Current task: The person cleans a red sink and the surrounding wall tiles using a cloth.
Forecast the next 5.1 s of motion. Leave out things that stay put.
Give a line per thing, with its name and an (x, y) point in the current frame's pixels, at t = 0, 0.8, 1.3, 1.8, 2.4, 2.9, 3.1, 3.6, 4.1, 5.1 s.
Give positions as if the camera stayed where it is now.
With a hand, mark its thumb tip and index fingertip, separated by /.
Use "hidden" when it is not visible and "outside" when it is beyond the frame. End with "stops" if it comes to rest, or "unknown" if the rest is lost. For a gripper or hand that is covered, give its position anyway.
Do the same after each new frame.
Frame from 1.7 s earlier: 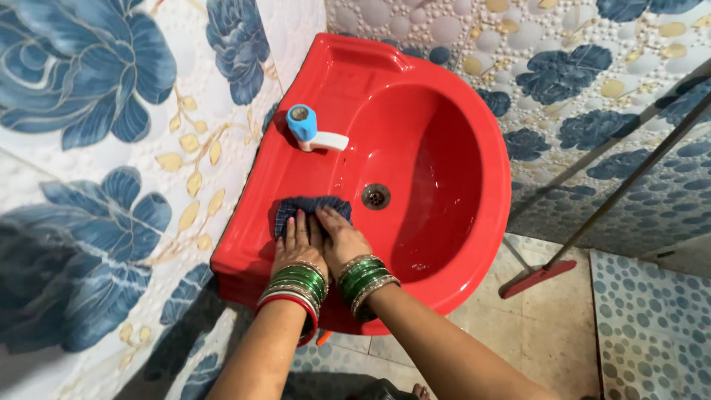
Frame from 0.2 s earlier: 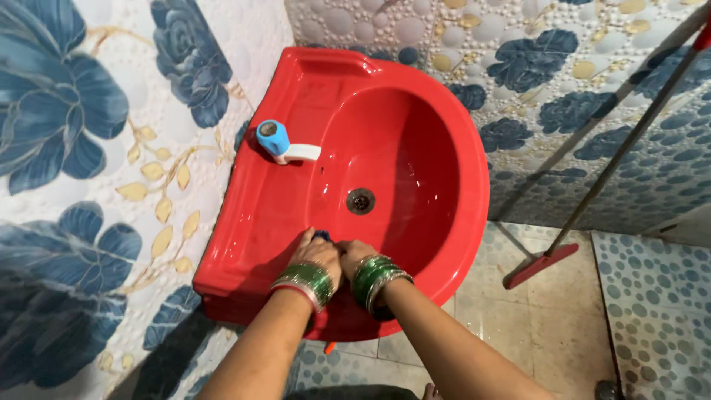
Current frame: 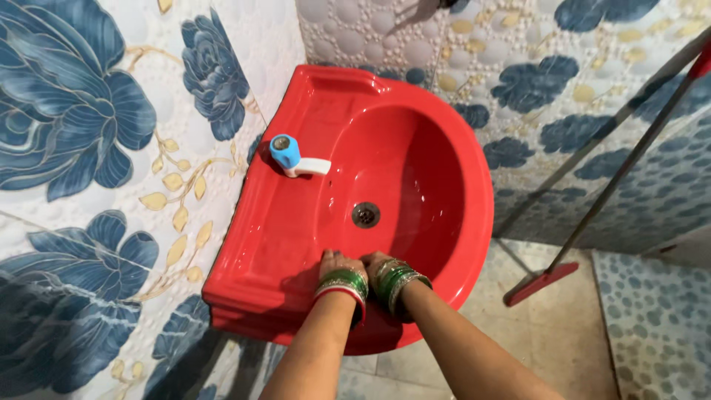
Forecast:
dark blue checked cloth: (342, 243) (374, 222) (377, 229) (371, 217) (354, 192) (389, 226) (401, 238) (394, 236) (381, 230) (385, 236)
blue tap knob: (284, 150) (284, 150) (290, 154) (294, 156) (306, 150) stops
left hand: (359, 269)/(353, 268) (335, 156)/(324, 133) (337, 178)/(329, 163) (343, 167)/(338, 150) (329, 175)/(330, 171) (377, 168)/(382, 173) (379, 170)/(385, 173) (365, 174)/(377, 180) (357, 170)/(377, 169) (372, 183)/(382, 188)
right hand: (360, 273)/(359, 261) (332, 140)/(329, 131) (283, 167)/(289, 147) (297, 163)/(281, 154) (345, 171)/(344, 181) (369, 165)/(377, 170) (366, 164)/(373, 170) (372, 184)/(370, 178) (366, 172)/(374, 179) (371, 183)/(372, 182)

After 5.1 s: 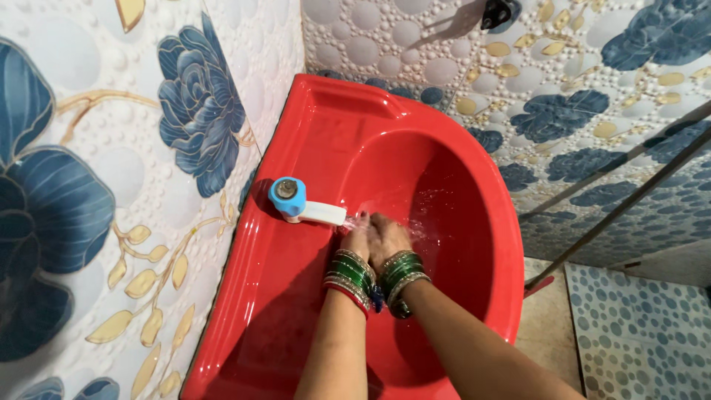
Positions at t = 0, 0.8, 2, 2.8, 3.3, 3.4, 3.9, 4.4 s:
dark blue checked cloth: (377, 293) (376, 255) (382, 240) (381, 244) (381, 247) (379, 250) (382, 249) (376, 244)
left hand: (362, 217)/(373, 222) (367, 215)/(387, 221) (359, 225)/(376, 222) (361, 216)/(377, 215) (360, 217)/(361, 218) (352, 218)/(357, 216) (357, 224)/(369, 220) (372, 219)/(377, 219)
right hand: (367, 233)/(366, 227) (370, 214)/(378, 216) (388, 216)/(385, 226) (371, 219)/(379, 222) (383, 220)/(382, 222) (383, 218)/(382, 220) (397, 220)/(385, 221) (387, 246)/(386, 222)

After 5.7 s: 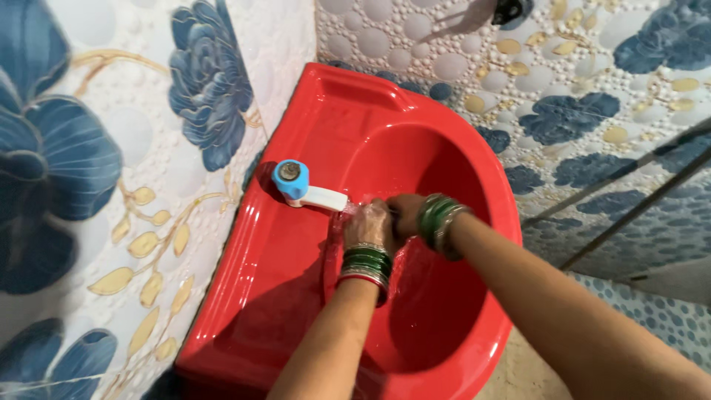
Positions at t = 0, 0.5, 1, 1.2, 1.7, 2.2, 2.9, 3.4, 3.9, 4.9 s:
dark blue checked cloth: (394, 220) (379, 204) (380, 194) (380, 189) (380, 179) (382, 173) (429, 235) hidden hidden (432, 170)
left hand: (382, 211)/(380, 214) (365, 206)/(362, 190) (370, 207)/(361, 191) (370, 210)/(360, 193) (369, 216)/(357, 195) (402, 184)/(368, 154) (445, 230)/(426, 230) (428, 209)/(419, 195) (424, 207)/(422, 195) (415, 152)/(419, 137)
right hand: (395, 236)/(389, 217) (341, 147)/(320, 134) (302, 195)/(277, 174) (292, 194)/(294, 161) (284, 181)/(298, 153) (392, 161)/(382, 163) (435, 242)/(416, 175) (435, 214)/(439, 186) (430, 227)/(435, 213) (436, 157)/(436, 154)

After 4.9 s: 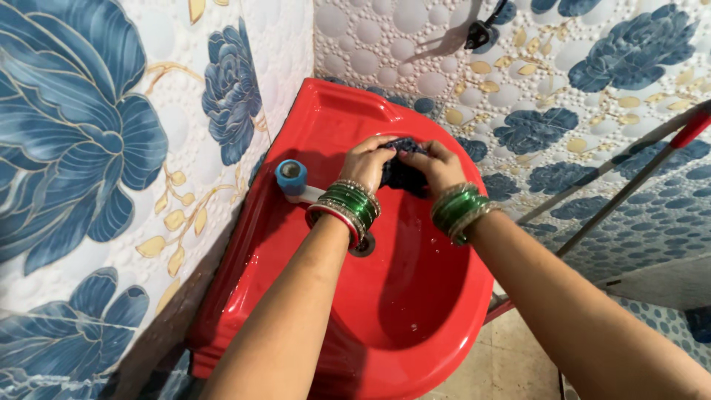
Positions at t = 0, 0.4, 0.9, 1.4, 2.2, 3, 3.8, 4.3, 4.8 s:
dark blue checked cloth: (403, 167) (366, 103) (332, 127) (335, 113) (400, 104) (461, 164) (462, 154) (473, 183) (482, 202)
left hand: (389, 150)/(393, 138) (334, 140)/(327, 121) (331, 139)/(318, 110) (337, 144)/(319, 115) (408, 144)/(401, 112) (451, 223)/(458, 173) (460, 205)/(464, 153) (474, 238)/(466, 201) (480, 265)/(461, 219)
right hand: (405, 153)/(407, 152) (365, 142)/(373, 133) (328, 171)/(330, 131) (326, 157)/(320, 116) (406, 143)/(404, 111) (451, 216)/(456, 179) (452, 199)/(451, 161) (455, 210)/(455, 187) (457, 230)/(457, 205)

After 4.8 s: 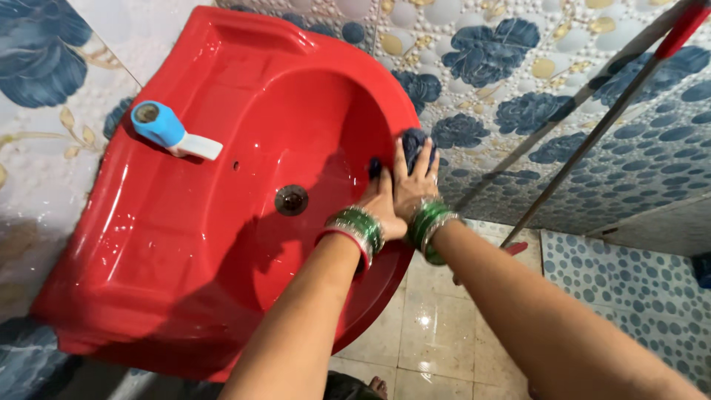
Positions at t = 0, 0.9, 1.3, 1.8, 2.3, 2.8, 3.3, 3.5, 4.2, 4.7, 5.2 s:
dark blue checked cloth: (409, 151) (408, 175) (397, 242) (387, 259) (405, 173) (392, 104) (399, 123) (406, 155) (366, 287) (346, 307) (382, 251)
left hand: (401, 230)/(384, 175) (393, 245)/(389, 187) (372, 341)/(367, 252) (358, 368)/(352, 273) (408, 248)/(397, 174) (405, 166)/(386, 105) (409, 177)/(391, 122) (406, 217)/(391, 154) outside/(336, 296) (345, 362)/(321, 308) (384, 354)/(370, 255)
right hand: (384, 188)/(384, 158) (388, 216)/(391, 181) (368, 278)/(375, 239) (356, 296)/(362, 255) (395, 223)/(389, 177) (391, 158)/(377, 115) (397, 171)/(388, 127) (400, 200)/(397, 152) (340, 311)/(352, 269) (324, 334)/(326, 297) (360, 294)/(360, 248)

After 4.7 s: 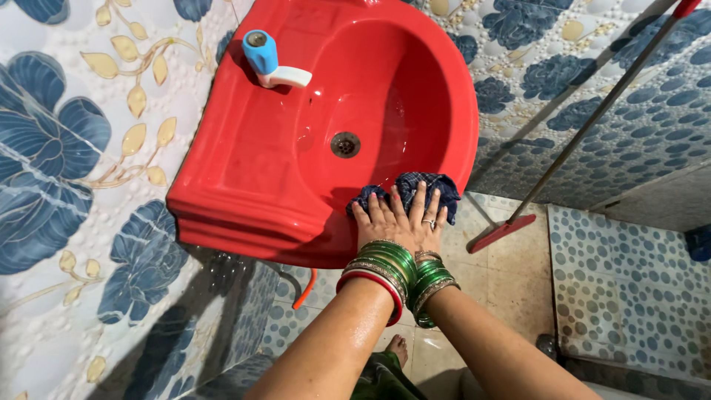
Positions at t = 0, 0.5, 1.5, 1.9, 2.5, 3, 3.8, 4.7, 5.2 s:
dark blue checked cloth: (411, 196) (446, 148) (453, 64) (460, 76) (458, 138) (458, 126) (445, 63) (470, 95) (462, 134)
left hand: (414, 234)/(393, 192) (446, 229)/(438, 148) (460, 112)/(454, 49) (462, 124)/(460, 68) (450, 198)/(446, 134) (449, 185)/(455, 120) (459, 91)/(452, 47) (459, 141)/(440, 103) (456, 116)/(441, 87)
right hand: (386, 225)/(390, 193) (420, 191)/(423, 151) (437, 108)/(444, 62) (440, 121)/(448, 76) (430, 181)/(440, 140) (430, 175)/(441, 131) (442, 92)/(444, 43) (443, 111)/(478, 74) (462, 121)/(457, 116)

